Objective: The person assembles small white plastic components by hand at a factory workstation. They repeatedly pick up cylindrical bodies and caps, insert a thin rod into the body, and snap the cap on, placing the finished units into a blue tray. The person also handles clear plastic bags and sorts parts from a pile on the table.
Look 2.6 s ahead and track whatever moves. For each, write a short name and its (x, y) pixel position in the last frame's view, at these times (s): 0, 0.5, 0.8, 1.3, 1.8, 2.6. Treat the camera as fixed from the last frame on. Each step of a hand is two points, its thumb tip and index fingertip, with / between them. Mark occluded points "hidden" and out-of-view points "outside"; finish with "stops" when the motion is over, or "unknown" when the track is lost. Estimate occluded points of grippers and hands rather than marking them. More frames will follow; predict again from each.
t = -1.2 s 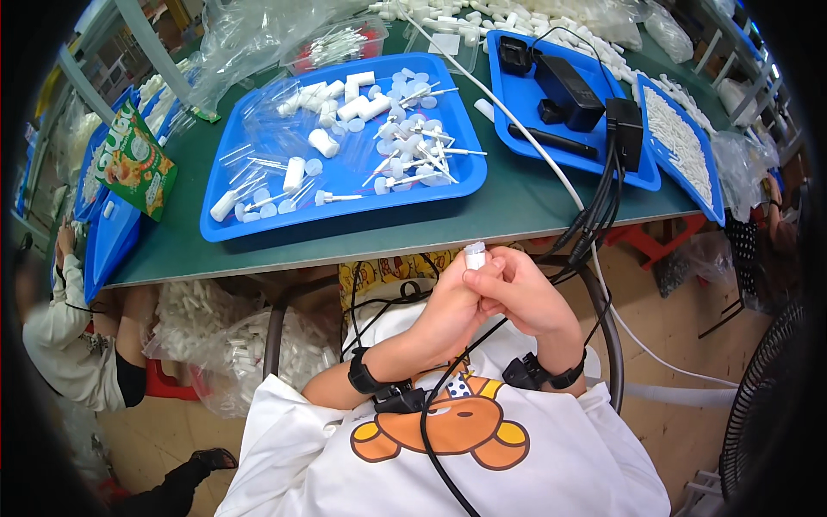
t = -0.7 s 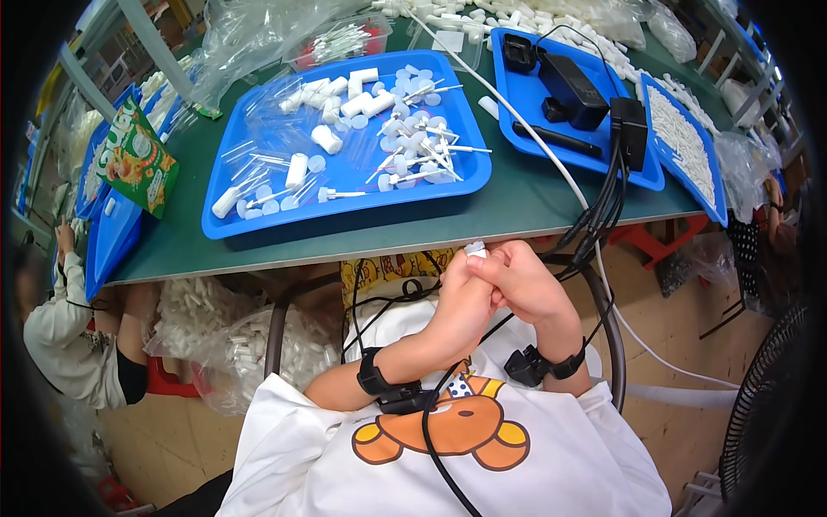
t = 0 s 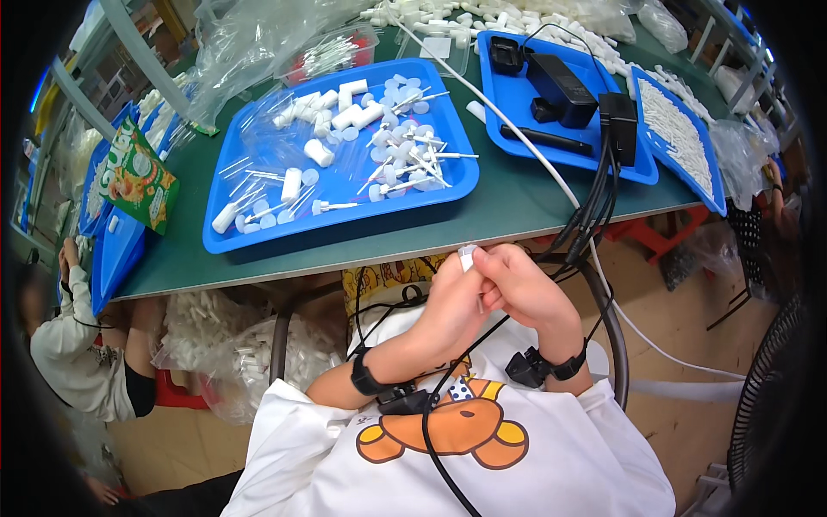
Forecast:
white plastic cylinder with cap: (467, 260) (470, 309) (461, 300) (454, 290) (463, 287) (462, 274)
left hand: (488, 255)/(496, 263) (463, 268)/(491, 321) (448, 253)/(479, 301) (429, 250)/(486, 294) (441, 254)/(483, 292) (443, 249)/(486, 265)
right hand: (470, 253)/(461, 279) (496, 277)/(436, 265) (473, 266)/(403, 268) (493, 258)/(417, 241) (489, 295)/(475, 225) (517, 294)/(518, 251)

